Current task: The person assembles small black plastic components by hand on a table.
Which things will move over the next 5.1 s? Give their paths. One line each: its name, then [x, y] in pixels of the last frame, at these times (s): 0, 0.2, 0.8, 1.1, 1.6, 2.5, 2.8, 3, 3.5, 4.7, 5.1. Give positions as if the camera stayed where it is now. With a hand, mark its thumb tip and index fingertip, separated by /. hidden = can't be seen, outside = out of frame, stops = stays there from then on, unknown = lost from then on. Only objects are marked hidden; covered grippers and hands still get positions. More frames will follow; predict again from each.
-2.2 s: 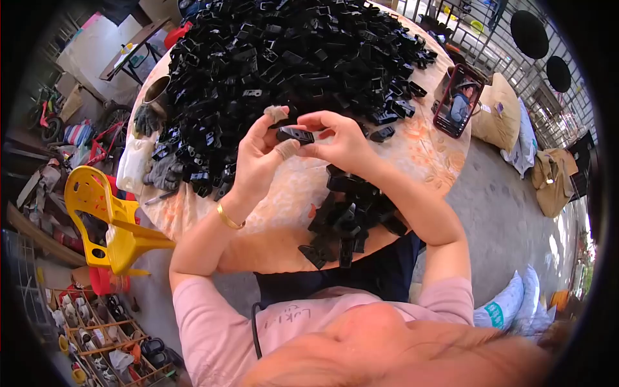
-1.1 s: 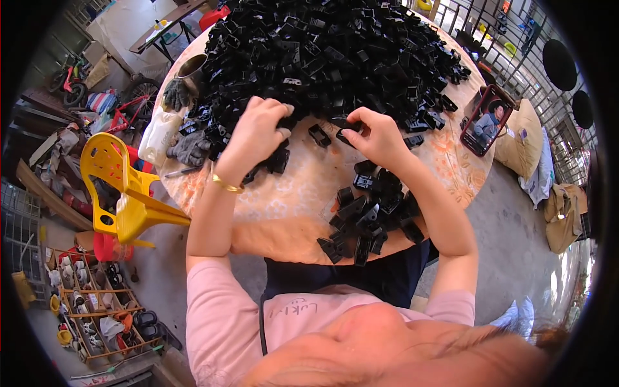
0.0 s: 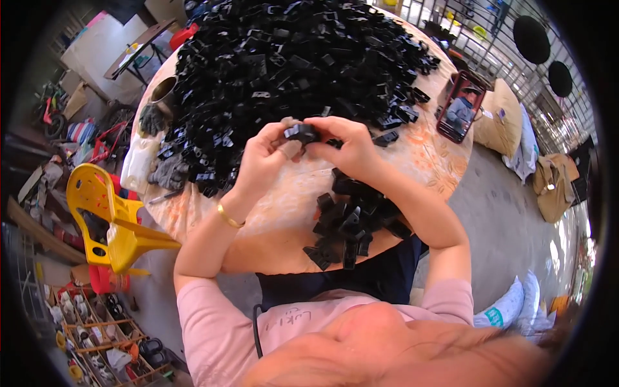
black plastic clip: [303, 133] [304, 135] [298, 144] hidden hidden hidden hidden hidden hidden hidden hidden
black plastic clip: hidden hidden hidden hidden [307, 147] [299, 170] [302, 147] [295, 143] [296, 147] hidden hidden
left hand: [295, 148]/[297, 126] [298, 146]/[295, 122] [300, 153]/[293, 117] [325, 203]/[333, 171] [260, 187]/[260, 166] [273, 176]/[282, 162] [299, 157]/[297, 141] [296, 153]/[293, 138] [298, 155]/[296, 131] [295, 155]/[289, 133] [297, 155]/[296, 134]
right hand: [312, 149]/[306, 123] [313, 149]/[307, 124] [314, 157]/[304, 132] [326, 149]/[325, 136] [321, 155]/[323, 150] [315, 176]/[313, 171] [319, 151]/[314, 139] [313, 154]/[312, 142] [305, 162]/[313, 129] [320, 156]/[304, 132] [308, 155]/[302, 133]

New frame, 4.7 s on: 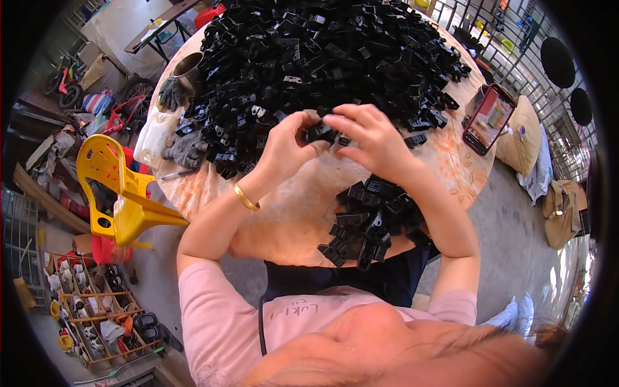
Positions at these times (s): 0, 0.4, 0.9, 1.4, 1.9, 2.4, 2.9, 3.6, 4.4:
black plastic clip: hidden hidden hidden hidden hidden hidden [334, 127] [335, 145] hidden
left hand: [323, 145]/[319, 122] [326, 145]/[327, 123] [322, 143]/[323, 123] [325, 144]/[320, 112] [345, 201]/[357, 175] [285, 163]/[287, 147] [313, 134]/[322, 127] [329, 155]/[334, 145] [335, 184]/[335, 163]
right hand: [349, 149]/[337, 122] [337, 147]/[334, 124] [336, 146]/[333, 127] [328, 153]/[337, 119] [367, 129]/[357, 118] [357, 138]/[345, 126] [349, 131]/[338, 117] [348, 151]/[334, 140] [372, 141]/[375, 128]

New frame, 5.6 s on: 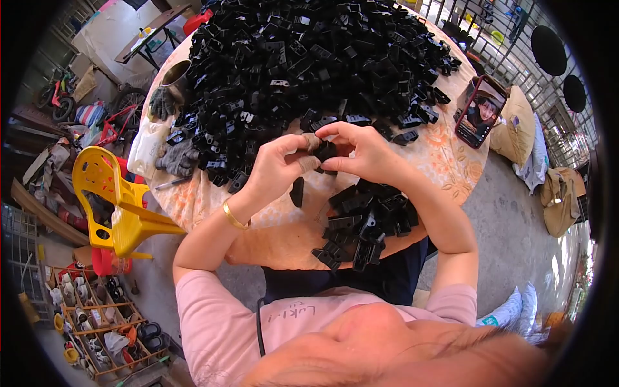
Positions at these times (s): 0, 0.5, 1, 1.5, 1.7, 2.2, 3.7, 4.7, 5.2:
black plastic clip: hidden hidden hidden hidden [306, 149] [313, 142] [316, 137] hidden hidden
left hand: [315, 161]/[317, 145] [315, 162]/[313, 133] [317, 165]/[311, 132] [329, 185]/[330, 175] [306, 125]/[297, 118] [301, 129]/[302, 114] [314, 142]/[316, 116] [303, 140]/[295, 127] [314, 139]/[315, 119]
right hand: [326, 165]/[319, 136] [321, 161]/[324, 136] [331, 166]/[326, 143] [319, 166]/[318, 149] [319, 160]/[318, 144] [331, 144]/[320, 129] [331, 146]/[326, 139] [328, 153]/[321, 134] [326, 140]/[323, 121]

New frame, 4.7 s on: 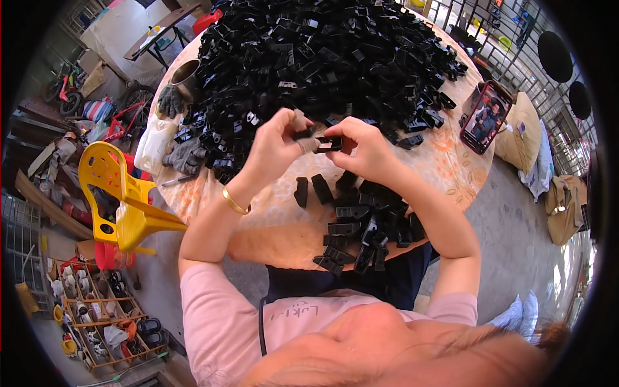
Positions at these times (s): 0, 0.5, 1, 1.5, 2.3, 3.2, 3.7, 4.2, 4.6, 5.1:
black plastic clip: [328, 144] [327, 134] [326, 144] [342, 199] hidden hidden hidden hidden hidden hidden
black plastic clip: hidden hidden hidden [338, 124] [332, 145] [329, 133] [324, 133] [349, 182] hidden hidden
left hand: [310, 141]/[303, 128] [321, 141]/[323, 121] [327, 144]/[331, 134] [347, 211]/[360, 182] [315, 124]/[314, 110] [318, 140]/[320, 122] [323, 140]/[326, 123] [339, 191]/[359, 156] [318, 132]/[333, 120] [336, 143]/[328, 130]
right hand: [334, 155]/[328, 136] [333, 142]/[331, 123] [325, 163]/[328, 128] [344, 137]/[337, 119] [341, 150]/[332, 137] [340, 131]/[329, 127] [334, 142]/[331, 120] [366, 108]/[365, 96] [358, 124]/[349, 106] [350, 122]/[352, 109]

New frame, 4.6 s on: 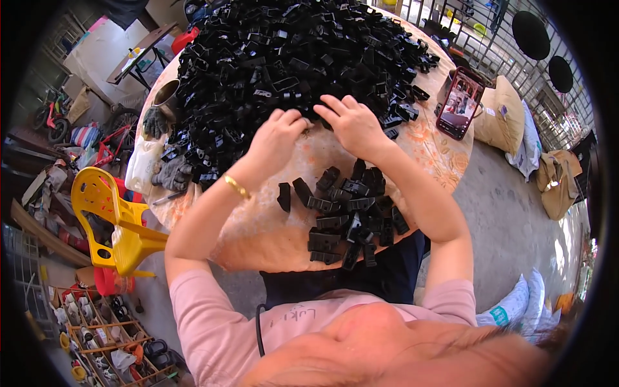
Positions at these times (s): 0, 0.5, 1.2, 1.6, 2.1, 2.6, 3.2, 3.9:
black plastic clip: hidden [321, 121] [301, 128] [307, 139] hidden hidden hidden hidden
black plastic clip: hidden hidden hidden hidden [347, 130] [330, 123] [304, 130] [305, 140]
left hand: [296, 139]/[309, 126] [314, 147]/[305, 136] [300, 138]/[297, 121] [302, 143]/[302, 119] [339, 232]/[362, 203] [263, 143]/[264, 131] [303, 144]/[296, 130] [303, 148]/[299, 124]
right hand: [333, 127]/[323, 110] [324, 126]/[325, 112] [311, 139]/[310, 118] [306, 154]/[302, 131] [352, 125]/[341, 114] [330, 128]/[321, 110] [312, 141]/[307, 117] [304, 151]/[307, 127]

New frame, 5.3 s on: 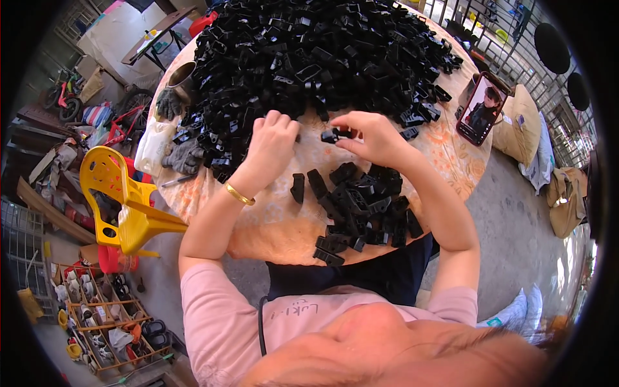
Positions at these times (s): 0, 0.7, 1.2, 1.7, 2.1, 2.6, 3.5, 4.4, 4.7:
black plastic clip: [336, 135] [320, 121] [320, 124] [319, 127] [341, 199] hidden hidden hidden hidden
black plastic clip: hidden hidden hidden hidden [381, 127] [368, 106] [324, 123] hidden hidden
black plastic clip: hidden hidden hidden hidden [361, 136] [354, 126] [318, 121] hidden hidden
black plastic clip: hidden hidden hidden hidden hidden hidden hidden [350, 126] [338, 123]
black plastic clip: hidden hidden hidden hidden hidden hidden hidden [318, 136] [328, 119]
left hand: [289, 144]/[295, 130] [313, 132]/[315, 112] [315, 138]/[318, 119] [320, 136]/[318, 112] [348, 208]/[362, 173] [353, 140]/[350, 120] [326, 126]/[328, 112] [323, 141]/[317, 120] [329, 130]/[331, 115]
right hand: [341, 144]/[336, 127] [331, 136]/[329, 112] [331, 137]/[329, 115] [325, 143]/[328, 107] [384, 134]/[378, 113] [365, 114]/[362, 99] [331, 138]/[335, 116] [362, 123]/[352, 116] [345, 124]/[337, 121]

